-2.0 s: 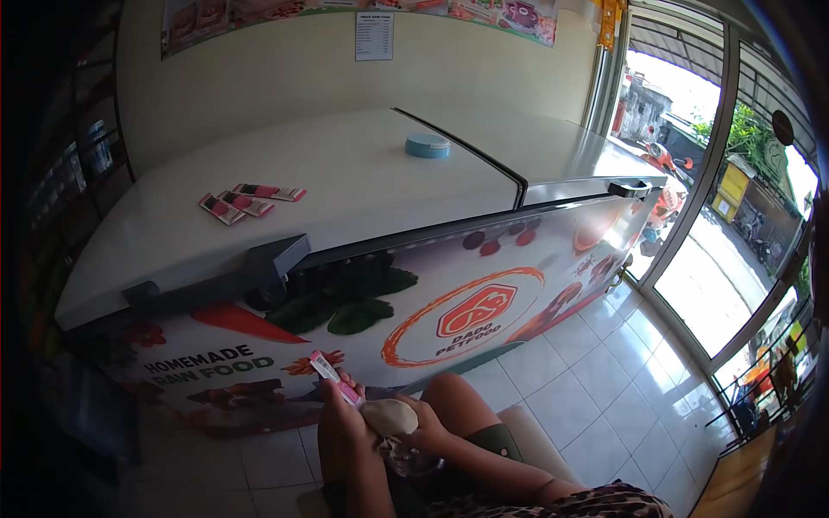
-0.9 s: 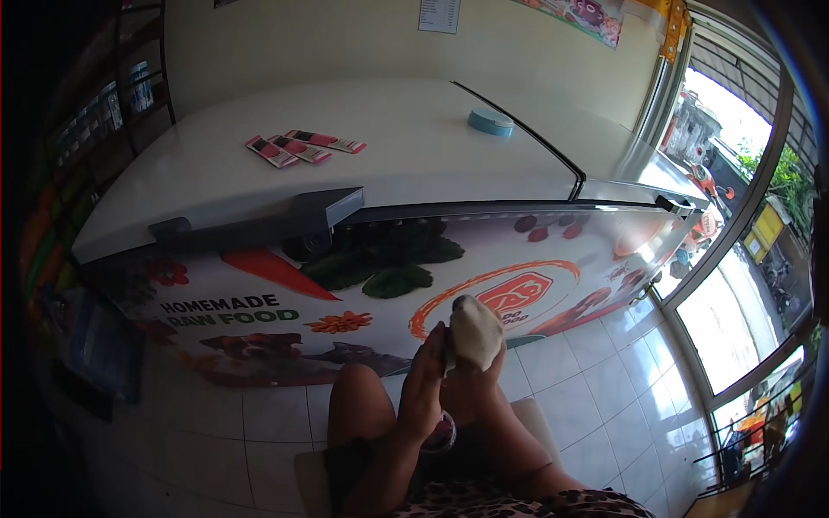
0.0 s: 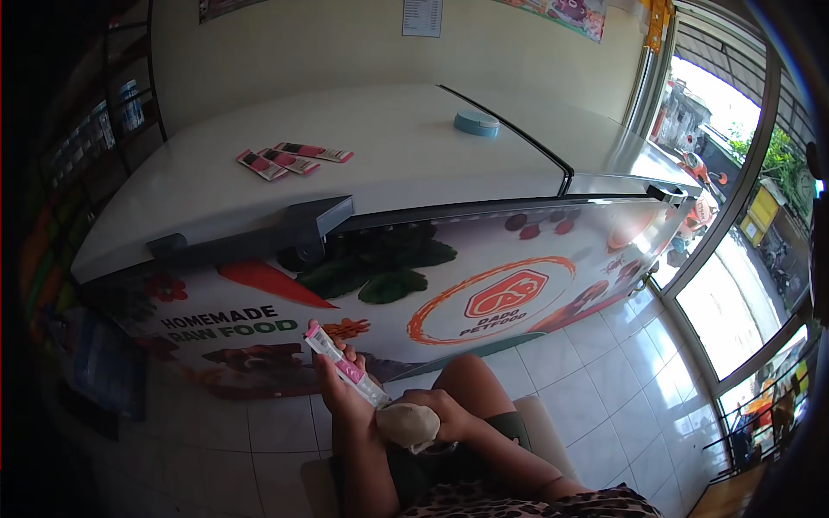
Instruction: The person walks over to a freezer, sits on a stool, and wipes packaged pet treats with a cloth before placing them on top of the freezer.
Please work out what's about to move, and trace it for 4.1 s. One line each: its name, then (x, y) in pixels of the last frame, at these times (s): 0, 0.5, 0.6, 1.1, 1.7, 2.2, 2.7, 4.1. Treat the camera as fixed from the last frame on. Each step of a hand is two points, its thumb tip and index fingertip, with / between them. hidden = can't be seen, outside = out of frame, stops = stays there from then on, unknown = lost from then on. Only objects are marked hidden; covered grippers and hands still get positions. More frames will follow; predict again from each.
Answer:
beige cloth: (408, 426) (449, 364) (468, 345) (426, 436) (417, 438) (413, 383) (444, 398) (481, 334)
pink and white treat sachet: (346, 366) (351, 367) (352, 368) (358, 368) (350, 377) (374, 357) (419, 362) (451, 366)
left hand: (322, 356)/(328, 326) (433, 354)/(440, 337) (447, 363)/(458, 346) (333, 352)/(335, 328) (330, 366)/(324, 334) (382, 361)/(372, 332) (409, 352)/(414, 350) (434, 365)/(440, 342)
right hand: (408, 428)/(392, 395) (434, 362)/(446, 335) (457, 340)/(472, 315) (424, 433)/(417, 408) (414, 431)/(410, 409) (407, 394)/(413, 369) (426, 389)/(428, 373) (439, 346)/(453, 324)

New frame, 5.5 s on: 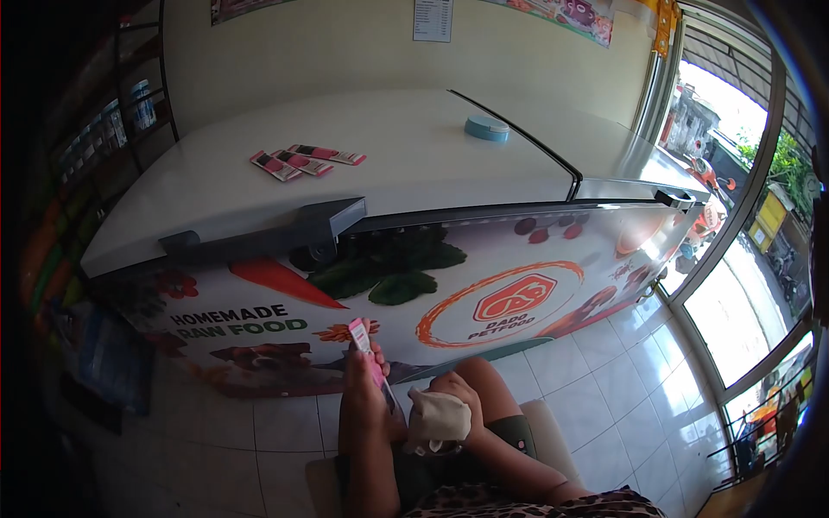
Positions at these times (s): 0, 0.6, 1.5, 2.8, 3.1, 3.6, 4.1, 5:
beige cloth: (438, 420) (435, 440) (456, 353) (425, 358) (424, 360) (418, 366) (421, 367) (447, 396)
pink and white treat sachet: (373, 364) (371, 371) (210, 287) (278, 163) stops
left hand: (359, 351)/(369, 327) (350, 353)/(365, 333) (212, 280)/(211, 271) (446, 440)/(452, 438) (448, 453)/(446, 444) (449, 429)/(447, 426) (445, 436)/(453, 426) (386, 352)/(392, 343)
right hand: (422, 428)/(418, 403) (434, 432)/(423, 409) (451, 352)/(450, 341) (421, 359)/(422, 357) (420, 362)/(421, 357) (417, 374)/(416, 362) (419, 374)/(418, 367) (454, 410)/(426, 395)

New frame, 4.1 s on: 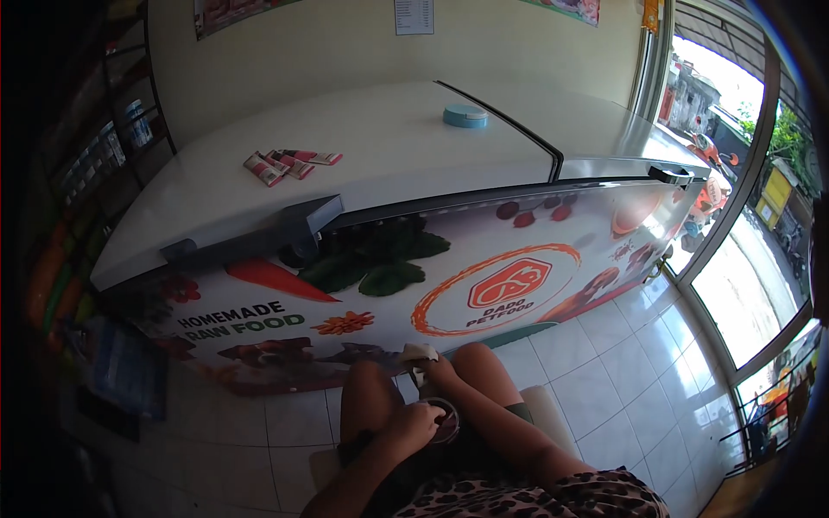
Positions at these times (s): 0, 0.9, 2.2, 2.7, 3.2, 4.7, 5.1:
beige cloth: (417, 356) (429, 382) (418, 358) (396, 383) (420, 372) (404, 353) (443, 358)
pink and white treat sachet: hidden (400, 375) (396, 329) (362, 349) (402, 343) hidden (389, 341)
left hand: (435, 423)/(443, 413) (367, 340)/(372, 331) (403, 346)/(410, 336) (361, 354)/(380, 354) (399, 355)/(410, 344) (401, 368)/(399, 342) (383, 355)/(381, 337)
right hand: (416, 363)/(415, 356) (434, 396)/(410, 381) (405, 356)/(413, 331) (397, 390)/(396, 368) (417, 387)/(422, 359) (398, 361)/(409, 328) (413, 381)/(413, 358)

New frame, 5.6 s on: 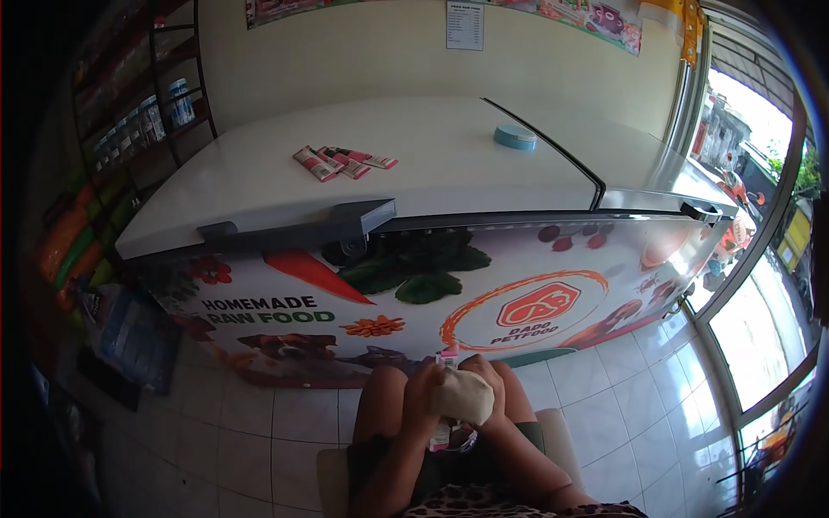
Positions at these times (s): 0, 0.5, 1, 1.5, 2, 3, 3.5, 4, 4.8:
beige cloth: (461, 396) (440, 409) (449, 381) (412, 384) (444, 374) (484, 348) (470, 356) (469, 353) (446, 368)
pink and white treat sachet: (447, 361) (407, 378) (397, 380) (391, 352) (413, 396) (278, 366) (302, 177) (336, 163) (367, 151)
left hand: (431, 368)/(431, 349) (396, 377)/(420, 372) (362, 357)/(383, 343) (360, 359)/(382, 362) (378, 347)/(387, 356) (223, 343)/(235, 343) (324, 188)/(319, 182) (374, 170)/(353, 140) (467, 441)/(473, 438)
right hand: (446, 390)/(456, 375) (422, 412)/(430, 388) (431, 411)/(423, 374) (413, 392)/(413, 360) (434, 406)/(425, 377) (480, 357)/(473, 345) (472, 359)/(463, 354) (468, 359)/(460, 354) (445, 378)/(442, 361)

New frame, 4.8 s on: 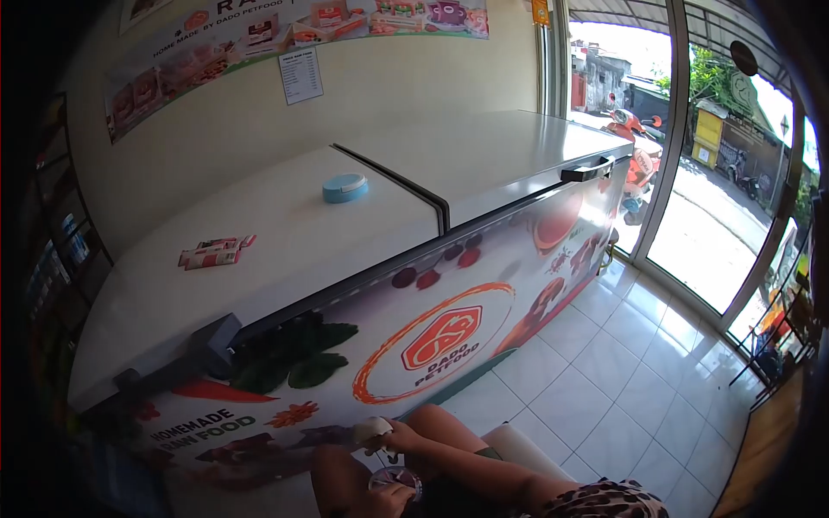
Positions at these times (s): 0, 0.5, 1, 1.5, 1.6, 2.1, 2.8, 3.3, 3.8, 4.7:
beige cloth: (372, 431) (373, 440) (378, 441) (356, 494) outside outside (350, 474) (367, 462) (359, 490) (359, 482)
pink and white treat sachet: hidden hidden (394, 489) (305, 468) (283, 499) (264, 495) (294, 445) (339, 435) (283, 455) (297, 446)
left hand: (405, 499)/(411, 495) (409, 495)/(405, 488) (392, 486)/(389, 481) (288, 456)/(277, 437) (250, 469)/(243, 450) (214, 483)/(215, 442) (277, 454)/(296, 427) (335, 458)/(343, 439) (271, 459)/(285, 429) (297, 453)/(287, 430)
right hand: (373, 441)/(367, 425) (377, 451)/(370, 432) (380, 449)/(373, 434) (349, 502)/(338, 475) outside outside/(343, 515) (350, 477)/(344, 454) (350, 459)/(352, 437) (352, 485)/(344, 466) (355, 490)/(348, 468)

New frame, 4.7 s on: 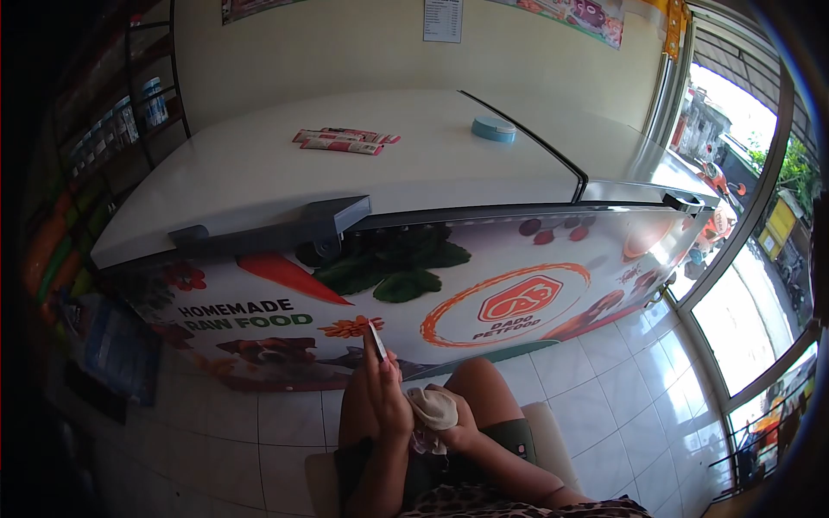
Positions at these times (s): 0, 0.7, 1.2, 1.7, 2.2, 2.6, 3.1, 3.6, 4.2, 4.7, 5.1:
beige cloth: (433, 409) (457, 354) (473, 388) (435, 425) (418, 440) (453, 368) (479, 353) (449, 399) (424, 410) (426, 409) (424, 398)
pink and white treat sachet: (383, 355) (423, 355) (452, 354) (374, 363) (366, 371) (431, 346) (447, 377) (366, 373) (384, 375) stops
left hand: (386, 362)/(374, 336) (432, 370)/(432, 345) (442, 373)/(436, 342) (372, 361)/(373, 341) (357, 366)/(369, 351) (428, 384)/(425, 356) (446, 386)/(444, 369) (351, 357)/(366, 345) (384, 373)/(392, 351) (379, 378)/(388, 360) (377, 370)/(390, 366)
right hand: (426, 417)/(425, 392) (451, 365)/(455, 343) (451, 375)/(462, 357) (427, 432)/(422, 409) (409, 438)/(404, 420) (433, 378)/(438, 358) (444, 358)/(466, 329) (433, 425)/(428, 397) (421, 416)/(420, 388) (427, 415)/(419, 385) (422, 407)/(410, 382)

